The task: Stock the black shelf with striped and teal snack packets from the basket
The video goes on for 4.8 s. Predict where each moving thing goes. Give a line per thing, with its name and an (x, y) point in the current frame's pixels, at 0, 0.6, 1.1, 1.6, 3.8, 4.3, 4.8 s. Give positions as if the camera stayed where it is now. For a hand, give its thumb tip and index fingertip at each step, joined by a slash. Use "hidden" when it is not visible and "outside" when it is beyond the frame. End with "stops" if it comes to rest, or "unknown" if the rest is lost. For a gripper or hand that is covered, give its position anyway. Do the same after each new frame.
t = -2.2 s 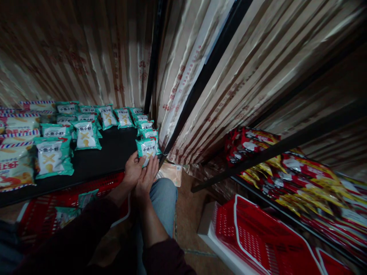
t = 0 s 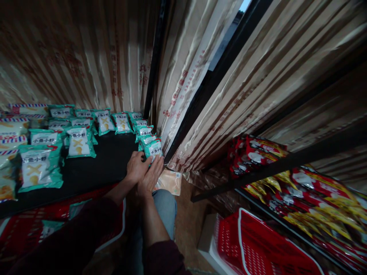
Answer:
teal snack packet: (79, 209) (79, 209) (79, 209) (79, 209) hidden (100, 209) (94, 209)
left hand: (150, 157)/(147, 158) (150, 156)/(148, 156) (151, 156)/(149, 152) (152, 155)/(148, 145) unknown

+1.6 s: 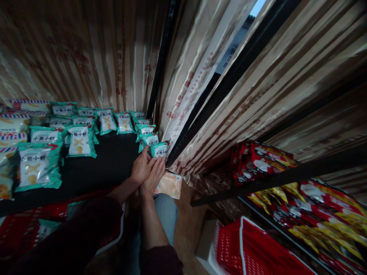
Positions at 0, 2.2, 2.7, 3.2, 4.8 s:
teal snack packet: (76, 209) hidden (94, 213) (88, 213) (96, 213)

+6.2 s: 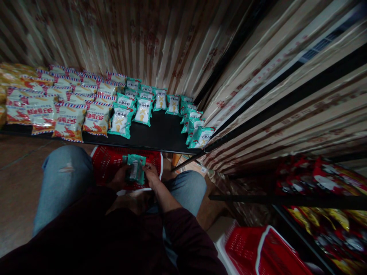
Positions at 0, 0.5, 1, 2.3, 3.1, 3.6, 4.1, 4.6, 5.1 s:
teal snack packet: (136, 169) (137, 168) (141, 165) (137, 166) (140, 168) (143, 164) (155, 148) (161, 138) (166, 132)

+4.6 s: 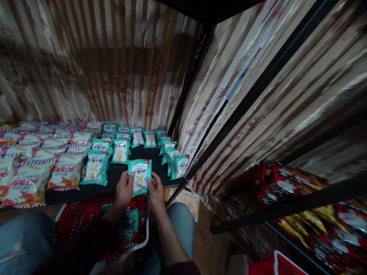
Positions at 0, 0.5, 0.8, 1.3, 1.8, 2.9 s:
teal snack packet: (139, 176) (144, 168) (147, 162) (149, 153) (149, 149) (152, 143)
left hand: (133, 174)/(133, 174) (136, 166)/(136, 166) (140, 168)/(135, 162) (144, 160)/(142, 155) (145, 156)/(142, 152) (147, 149)/(145, 146)
right hand: (148, 180)/(150, 174) (151, 175)/(156, 167) (153, 168)/(157, 163) (156, 159)/(155, 157) (151, 161)/(152, 153) (151, 158)/(153, 148)

